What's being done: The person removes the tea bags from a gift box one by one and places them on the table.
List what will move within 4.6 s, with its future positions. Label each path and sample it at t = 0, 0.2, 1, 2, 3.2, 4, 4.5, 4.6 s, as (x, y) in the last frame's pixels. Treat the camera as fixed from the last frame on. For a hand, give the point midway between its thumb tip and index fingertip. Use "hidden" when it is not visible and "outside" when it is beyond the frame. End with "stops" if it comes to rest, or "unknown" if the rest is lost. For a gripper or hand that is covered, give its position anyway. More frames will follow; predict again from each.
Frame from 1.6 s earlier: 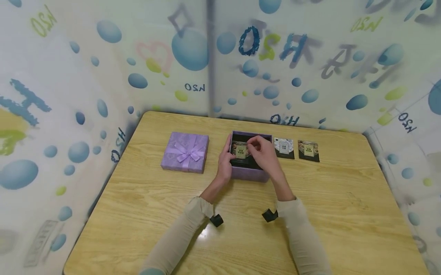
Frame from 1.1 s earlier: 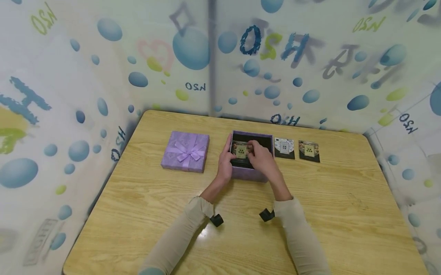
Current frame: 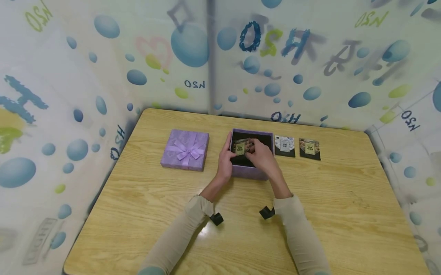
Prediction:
dark tea bag with green label: (240, 150) (241, 149) (241, 146) (243, 151) (261, 139) (283, 135) (298, 135) (301, 135)
right hand: (244, 146) (243, 145) (244, 146) (245, 147) (266, 132) (289, 130) (306, 130) (309, 130)

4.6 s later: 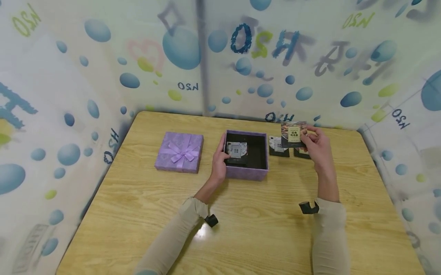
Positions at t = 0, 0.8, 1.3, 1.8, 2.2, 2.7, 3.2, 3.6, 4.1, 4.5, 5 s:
dark tea bag with green label: (294, 135) (311, 138) (316, 141) (323, 146) (327, 151) stops
right hand: (302, 130) (316, 136) (321, 139) (328, 145) (332, 149) (334, 151) (335, 153) (335, 153) (336, 151) (330, 144) (298, 135)

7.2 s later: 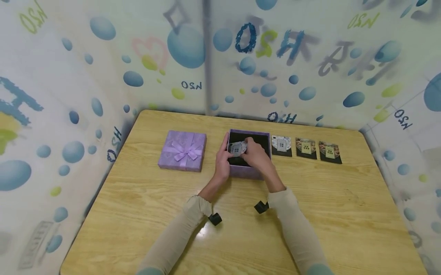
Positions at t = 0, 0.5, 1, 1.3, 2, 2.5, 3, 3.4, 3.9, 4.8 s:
white and black tea bag: (238, 150) (237, 151) (237, 150) (238, 148) (245, 146) (257, 149) (271, 154) (279, 155) (289, 161) (284, 169)
right hand: (240, 147) (239, 147) (238, 145) (239, 143) (249, 138) (262, 141) (278, 147) (286, 148) (296, 153) (291, 163)

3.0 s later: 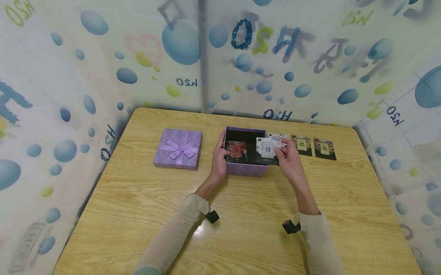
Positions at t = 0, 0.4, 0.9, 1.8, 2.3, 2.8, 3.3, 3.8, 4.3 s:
white and black tea bag: (268, 150) (275, 152) (286, 158) (281, 165) stops
right hand: (274, 144) (282, 145) (292, 150) (287, 160) (288, 159) (273, 151) (256, 145) (245, 146) (238, 149)

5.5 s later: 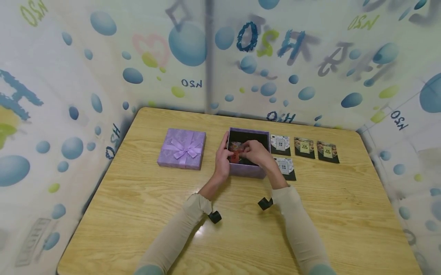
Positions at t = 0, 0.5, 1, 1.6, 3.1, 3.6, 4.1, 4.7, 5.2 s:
dark tea bag with red label: (236, 154) (237, 153) (237, 151) (238, 146) (260, 144) (275, 146) (288, 149) (305, 157) (309, 166)
right hand: (235, 152) (236, 149) (237, 147) (237, 141) (266, 138) (280, 141) (295, 145) (310, 152) (312, 163)

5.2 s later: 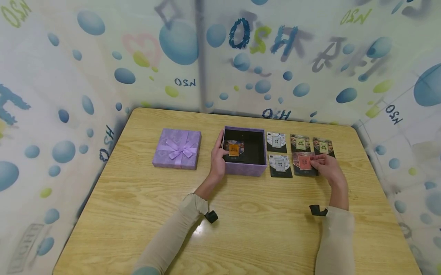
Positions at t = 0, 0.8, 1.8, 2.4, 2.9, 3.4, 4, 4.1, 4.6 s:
right hand: (308, 160) (310, 167) (314, 160) (306, 149) (291, 146) (270, 147) (259, 146) (258, 145) (243, 147)

